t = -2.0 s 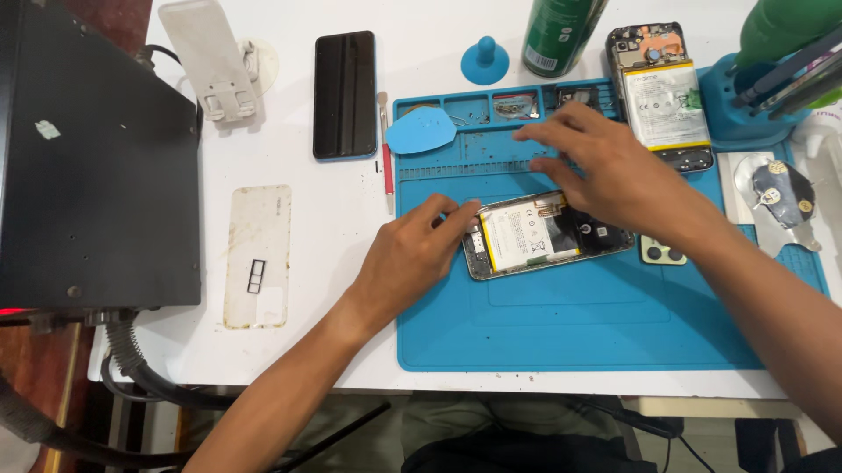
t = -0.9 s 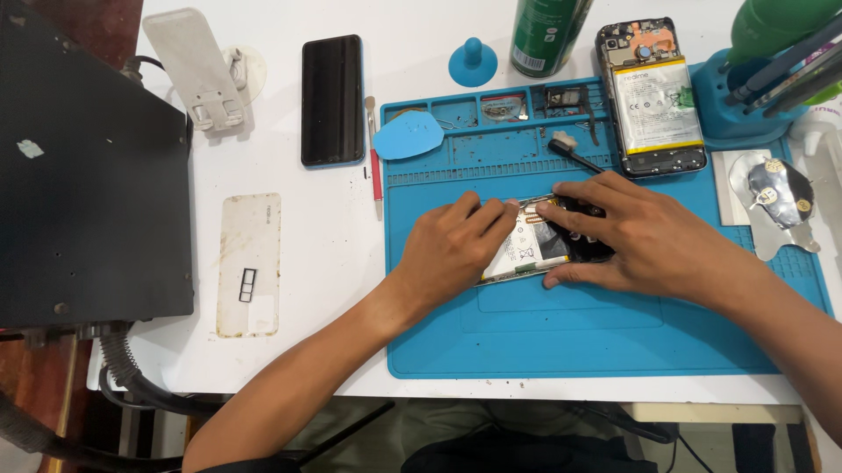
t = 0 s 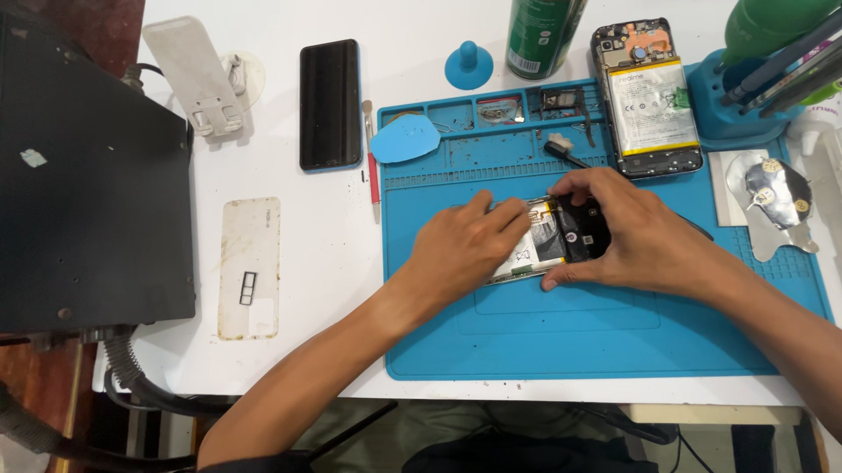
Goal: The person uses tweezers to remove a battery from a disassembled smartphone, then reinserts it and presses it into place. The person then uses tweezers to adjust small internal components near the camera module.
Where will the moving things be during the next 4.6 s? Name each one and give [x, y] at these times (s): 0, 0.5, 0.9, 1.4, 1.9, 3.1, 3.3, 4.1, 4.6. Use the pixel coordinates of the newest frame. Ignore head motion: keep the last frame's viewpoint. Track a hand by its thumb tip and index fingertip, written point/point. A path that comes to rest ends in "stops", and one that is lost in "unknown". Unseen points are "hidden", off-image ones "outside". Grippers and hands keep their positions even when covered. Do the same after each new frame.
left hand: [503, 234]/[513, 219] [494, 237]/[497, 230] [478, 238]/[488, 223] [470, 245]/[478, 232] [481, 238]/[489, 229] [491, 241]/[494, 234] [482, 245]/[486, 237] [487, 240]/[493, 234] [480, 245]/[494, 226]
right hand: [542, 293]/[555, 190] [546, 292]/[557, 189] [563, 292]/[560, 187] [563, 287]/[561, 188] [555, 290]/[557, 195] stops

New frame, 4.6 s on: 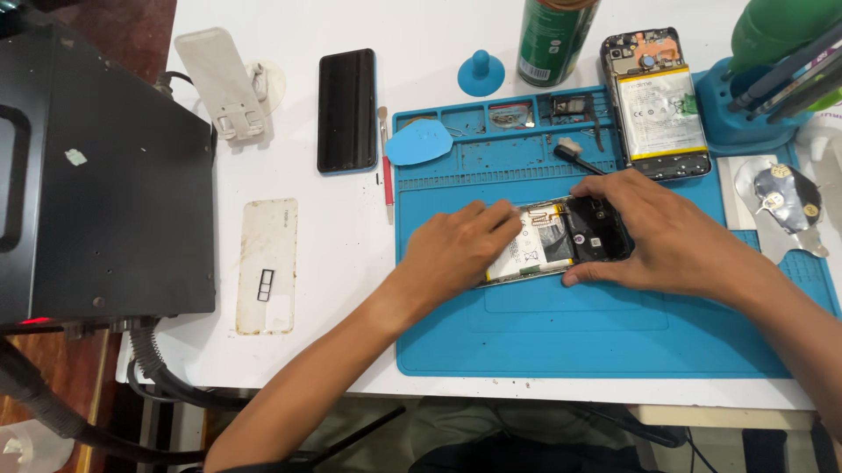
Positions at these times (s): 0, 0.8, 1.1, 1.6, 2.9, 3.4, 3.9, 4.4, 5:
opened smartphone with white battery and black board cover: [549, 242] [522, 257] [523, 258] [519, 253] stops
metal tweezers: hidden [487, 222] [503, 210] hidden [508, 223] hidden hidden hidden [523, 213]
left hand: [492, 242]/[506, 223] [501, 229]/[496, 220] [503, 224]/[488, 217] [508, 239]/[521, 211] [517, 246]/[521, 237] [524, 245]/[535, 231] [514, 246]/[529, 234] [530, 245]/[539, 233] [519, 221]/[513, 214]
right hand: [565, 287]/[577, 192] [552, 304]/[558, 207] [552, 305]/[559, 205] [560, 307]/[569, 205] [562, 305]/[573, 201] [559, 306]/[570, 201] [558, 305]/[568, 204] [557, 304]/[564, 204] [566, 231]/[565, 195]

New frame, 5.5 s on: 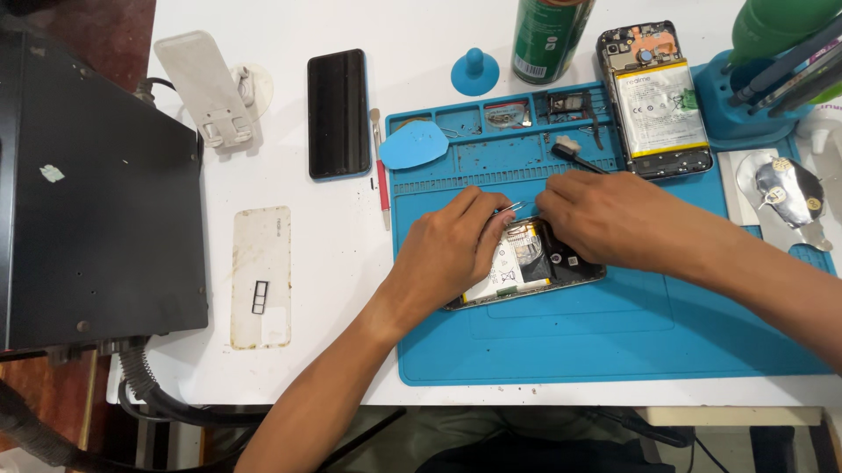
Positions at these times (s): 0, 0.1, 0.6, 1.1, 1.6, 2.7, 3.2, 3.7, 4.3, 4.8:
metal tweezers: [505, 210] [506, 211] [519, 218] [527, 218] hidden hidden hidden hidden hidden [520, 212]
left hand: [508, 220]/[502, 213] [510, 221]/[503, 213] [524, 226]/[517, 219] [526, 229]/[519, 221] [509, 246]/[526, 228] [528, 228]/[527, 217] [527, 230]/[532, 209] [527, 227]/[529, 217] [527, 227]/[530, 219] [542, 214]/[538, 212]
right hand: [556, 226]/[557, 211] [557, 225]/[559, 210] [555, 207]/[563, 199] [559, 196]/[570, 186] [571, 288]/[558, 203] [575, 314]/[554, 177] [577, 312]/[556, 180] [573, 310]/[556, 182] [571, 311]/[554, 184] [574, 311]/[558, 178]

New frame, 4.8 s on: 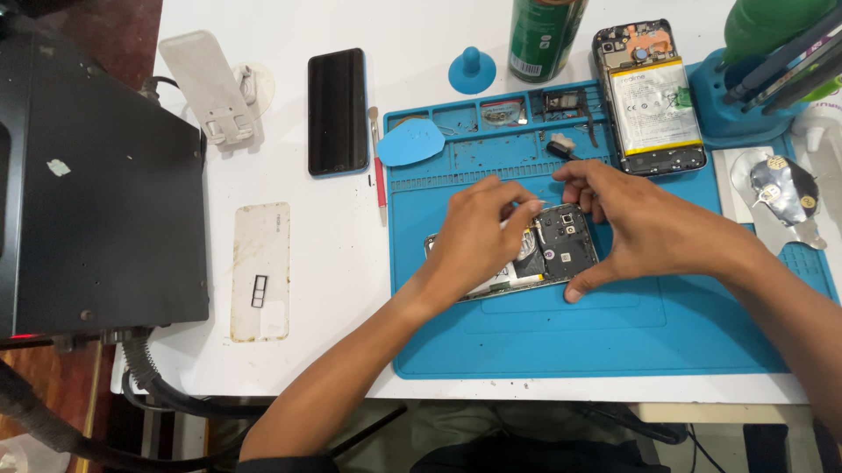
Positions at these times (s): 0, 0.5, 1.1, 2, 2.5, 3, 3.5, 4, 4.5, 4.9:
metal tweezers: [516, 206] [533, 216] hidden hidden [536, 208] [510, 200] [508, 199] [534, 212] hidden hidden
left hand: [537, 208]/[534, 206] [525, 228]/[526, 222] [520, 240]/[530, 227] [538, 212]/[526, 212] [532, 211]/[528, 209] [521, 203]/[516, 202] [518, 205]/[515, 201] [535, 215]/[521, 217] [528, 224]/[543, 211] [523, 232]/[537, 219]
right hand: [568, 304]/[555, 173] [567, 305]/[554, 180] [567, 305]/[552, 182] [566, 303]/[552, 183] [568, 304]/[554, 178] [549, 219]/[543, 201] [552, 203]/[562, 189] [573, 183]/[585, 167] [580, 295]/[575, 195] [581, 297]/[575, 198]

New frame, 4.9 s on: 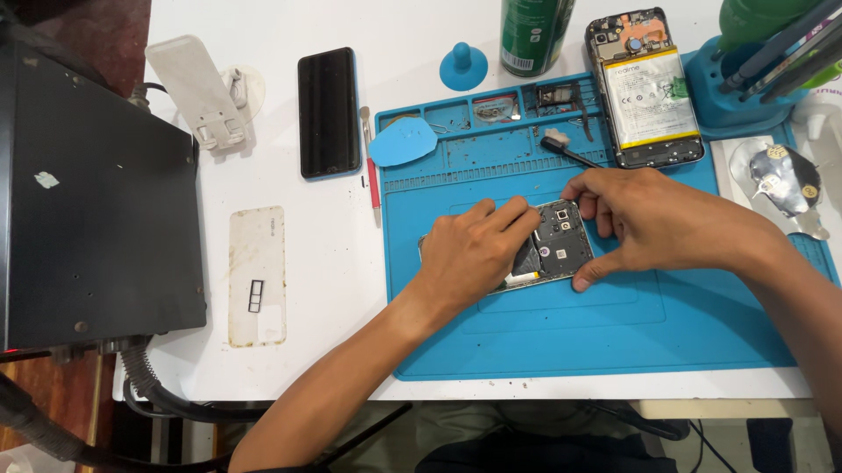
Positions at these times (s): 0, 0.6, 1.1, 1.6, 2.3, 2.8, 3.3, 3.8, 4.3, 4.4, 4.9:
metal tweezers: hidden hidden hidden [542, 211] hidden hidden hidden hidden [513, 197] [513, 193] [475, 159]
left hand: [514, 233]/[528, 221] [522, 232]/[533, 222] [536, 222]/[533, 216] [541, 218]/[528, 216] [544, 218]/[532, 217] [538, 221]/[527, 219] [547, 218]/[534, 215] [561, 214]/[547, 209] [532, 200]/[529, 197] [534, 197]/[531, 190] [492, 161]/[496, 154]
right hand: [575, 298]/[566, 197] [571, 296]/[561, 199] [572, 294]/[562, 202] [572, 297]/[562, 203] [570, 298]/[558, 203] [574, 295]/[564, 201] [571, 298]/[558, 204] [566, 297]/[562, 208] [561, 205]/[554, 183] [555, 215]/[547, 186] [568, 171]/[576, 165]

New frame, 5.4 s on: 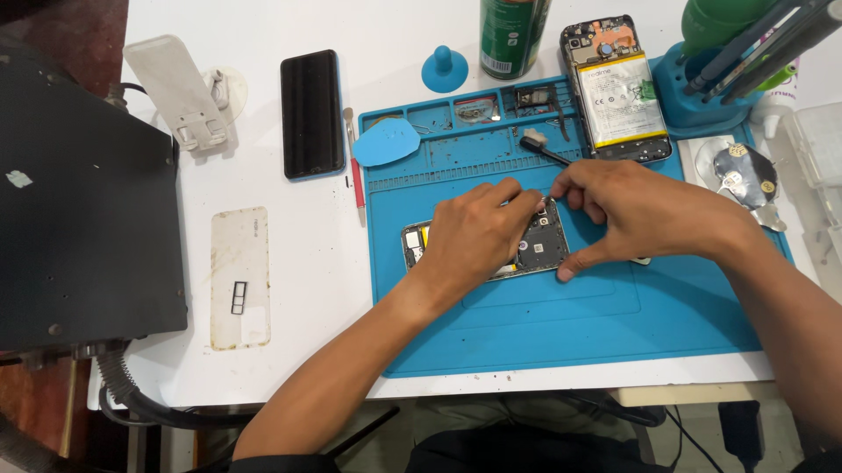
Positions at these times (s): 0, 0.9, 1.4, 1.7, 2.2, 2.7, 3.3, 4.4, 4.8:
left hand: [535, 210]/[531, 204] [519, 204]/[528, 197] [520, 207]/[530, 201] [523, 205]/[533, 197] [534, 207]/[536, 199] [531, 204]/[531, 196] [527, 203]/[532, 194] [520, 205]/[530, 200] [517, 208]/[532, 203]

